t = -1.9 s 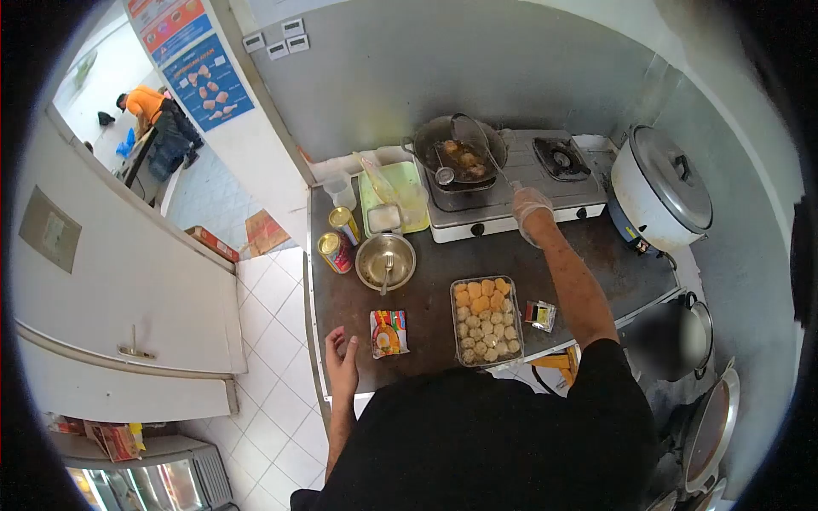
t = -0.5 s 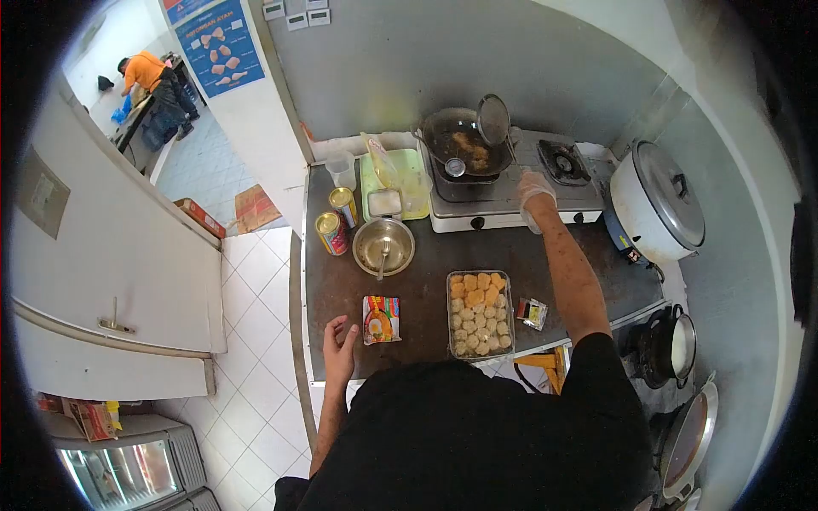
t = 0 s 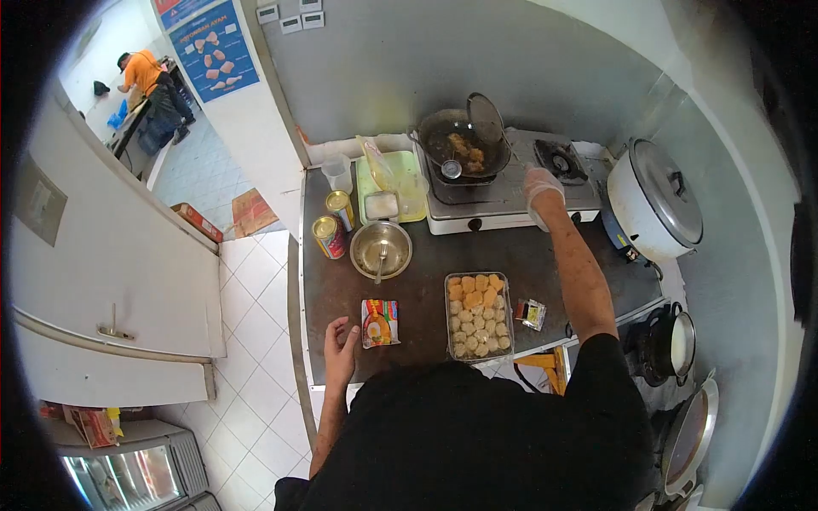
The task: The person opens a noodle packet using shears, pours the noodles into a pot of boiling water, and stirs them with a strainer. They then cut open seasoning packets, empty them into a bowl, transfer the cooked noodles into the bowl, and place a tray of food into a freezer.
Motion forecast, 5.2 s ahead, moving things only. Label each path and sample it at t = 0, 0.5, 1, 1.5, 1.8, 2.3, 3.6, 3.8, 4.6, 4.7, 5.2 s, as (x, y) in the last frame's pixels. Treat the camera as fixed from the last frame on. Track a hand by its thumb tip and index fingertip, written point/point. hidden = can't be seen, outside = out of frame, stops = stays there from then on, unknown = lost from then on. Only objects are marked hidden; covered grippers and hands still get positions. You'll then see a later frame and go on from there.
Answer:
long-handled mesh skimmer: (484, 121) (478, 142) (466, 122) (486, 127) (484, 132) (463, 126) (485, 129) (487, 124) (494, 121) (491, 130) (512, 142)
left hand: (356, 330)/(347, 320) (359, 331)/(349, 321) (358, 334)/(348, 323) (358, 337)/(348, 327) (357, 336)/(347, 326) (360, 334)/(351, 324) (346, 336)/(339, 328) (342, 337)/(335, 329) (348, 340)/(342, 331) (348, 341)/(343, 332) (369, 335)/(369, 326)
right hand: (530, 180)/(530, 175) (533, 205)/(532, 201) (510, 182)/(510, 180) (526, 186)/(528, 183) (538, 192)/(537, 187) (507, 181)/(508, 177) (545, 185)/(544, 185) (543, 186)/(544, 184) (535, 206)/(536, 200) (528, 210)/(529, 203) (504, 219)/(507, 210)

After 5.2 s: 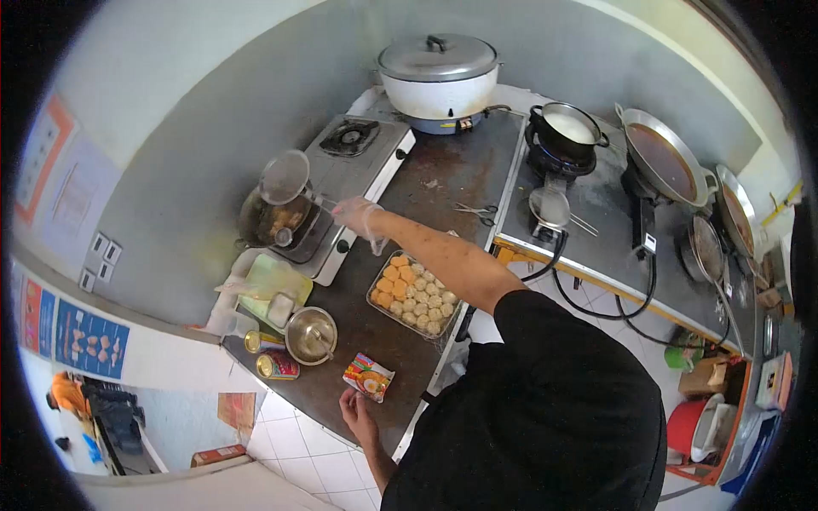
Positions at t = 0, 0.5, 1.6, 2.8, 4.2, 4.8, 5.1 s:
long-handled mesh skimmer: (285, 178) (447, 76) (706, 247) stops
round wire-handled strainer: (551, 207) (551, 207) (551, 207) (598, 109) (627, 98) (618, 100) (576, 138)
left hand: (358, 395)/(353, 390) (408, 356)/(401, 349) (575, 309)/(564, 304) (538, 249)/(537, 251) (547, 237)/(542, 241) stops
right hand: (337, 227)/(334, 219) (569, 199)/(549, 190) (703, 249)/(707, 250) (621, 145)/(617, 139) (639, 136)/(636, 135) (635, 139)/(631, 138) (602, 177)/(598, 173)

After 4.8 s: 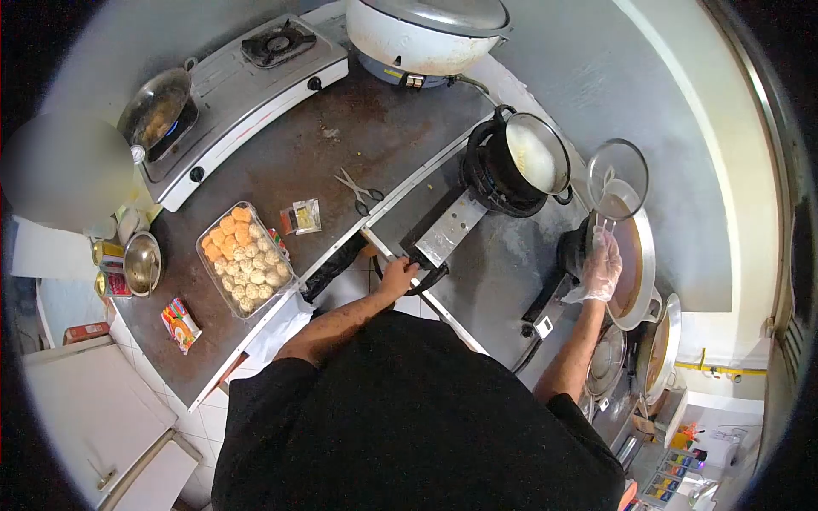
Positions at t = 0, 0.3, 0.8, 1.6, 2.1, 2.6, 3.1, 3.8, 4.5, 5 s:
round wire-handled strainer: (617, 179) (526, 178) (442, 223) stops
silver seasoning powder sachet: (305, 216) (305, 216) (305, 216) (305, 216) (305, 216) (305, 216) (303, 215) (190, 291) (148, 327) (162, 366)
clear oil and sauce sachet strip: (289, 221) (289, 221) (289, 221) (289, 221) (289, 221) (289, 221) (289, 221) (187, 311) hidden hidden
left hand: (417, 265)/(412, 271) (417, 265)/(412, 272) (385, 288)/(382, 292) (333, 314)/(333, 310) (180, 327)/(162, 340) (178, 348)/(159, 339) (170, 335)/(156, 332) (173, 325)/(175, 323) (142, 349)/(145, 331) (156, 377)/(154, 369)
right hand: (600, 238)/(597, 231) (525, 246)/(525, 237) (471, 263)/(477, 251) (468, 341)/(474, 342) (387, 404)/(392, 400) (313, 340)/(319, 336) (296, 221)/(317, 220) (177, 283)/(183, 286) (137, 344)/(126, 332) (146, 352)/(147, 352)

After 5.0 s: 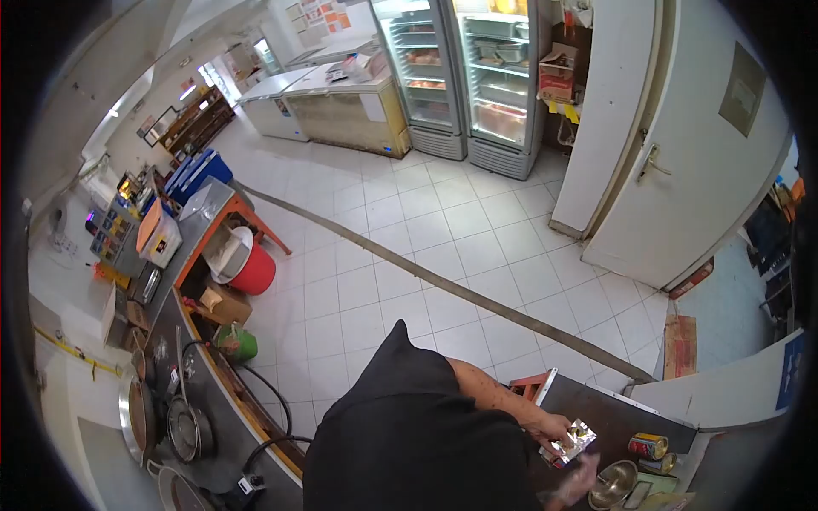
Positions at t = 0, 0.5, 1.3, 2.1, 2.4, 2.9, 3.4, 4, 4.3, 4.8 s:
silver seasoning powder sachet: (574, 439) (550, 463) (545, 495) (575, 464) (577, 456) (568, 464) (596, 451) (617, 474) (611, 481) (606, 487)
black-handled kitchen scissors: hidden hidden outside (534, 491) (538, 484) (549, 474) (538, 474) stops
left hand: (574, 447)/(577, 448) (545, 469)/(547, 469) (541, 502)/(545, 500) (571, 472)/(576, 469) (573, 463)/(576, 461) (569, 464)/(569, 466) (603, 447)/(598, 451) (627, 475)/(621, 473) (621, 483)/(624, 481) (617, 485)/(618, 490)
right hand: (585, 462)/(587, 454) outside outside (537, 488)/(541, 485) (545, 480)/(549, 477) (556, 470)/(553, 470) (535, 475)/(531, 484) (617, 495)/(612, 497) (606, 501)/(604, 502) (609, 498)/(607, 500)

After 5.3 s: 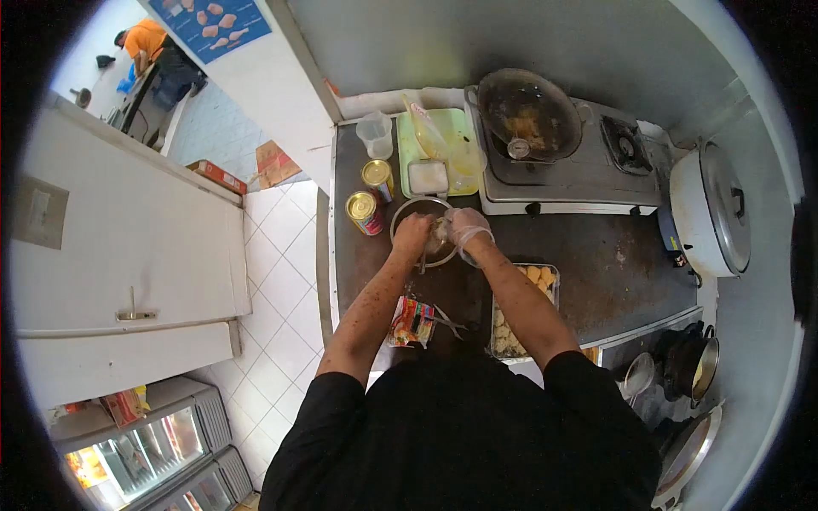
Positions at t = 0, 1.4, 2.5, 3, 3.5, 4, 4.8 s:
silver seasoning powder sachet: (440, 230) (434, 229) (430, 235) (429, 235) (479, 251) (458, 277) (458, 277)
left hand: (428, 228)/(432, 220) (426, 227)/(428, 220) (422, 229)/(425, 223) (423, 238)/(421, 226) (370, 328)/(360, 317) (414, 343)/(395, 322) (419, 330)/(403, 320)
right hand: (450, 225)/(450, 222) (442, 225)/(446, 224) (439, 228)/(442, 224) (438, 234)/(439, 230) (478, 262)/(476, 263) (460, 307)/(473, 293) (465, 337)/(466, 330)

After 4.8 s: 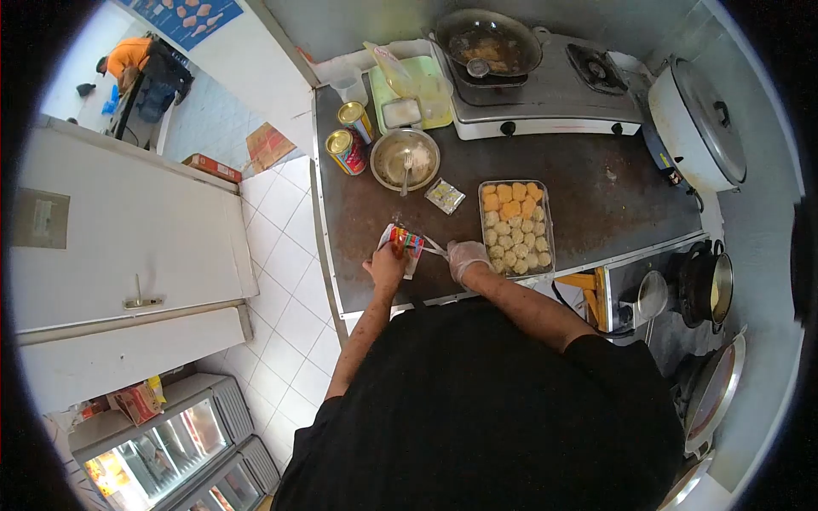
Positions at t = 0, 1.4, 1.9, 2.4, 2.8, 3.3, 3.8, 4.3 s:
clear oil and sauce sachet strip: (406, 259) (417, 246) (411, 240) (393, 220) (404, 222) (410, 220) (435, 221) (442, 216)
black-handled kitchen scissors: (440, 250) (438, 213) (434, 213) (443, 239) (443, 239) (445, 236) (461, 229) (457, 217)
left hand: (409, 256)/(392, 248) (394, 236)/(398, 228) (395, 228)/(398, 221) (400, 227)/(399, 216) (410, 229)/(410, 219) (417, 230)/(418, 220) (442, 229)/(446, 222) (449, 223)/(455, 219)
right hand: (457, 258)/(458, 252) (415, 231)/(425, 211) (416, 231)/(421, 213) (442, 275)/(464, 254) (438, 273)/(460, 257) (445, 273)/(466, 257) (459, 255)/(473, 241) (453, 234)/(462, 231)

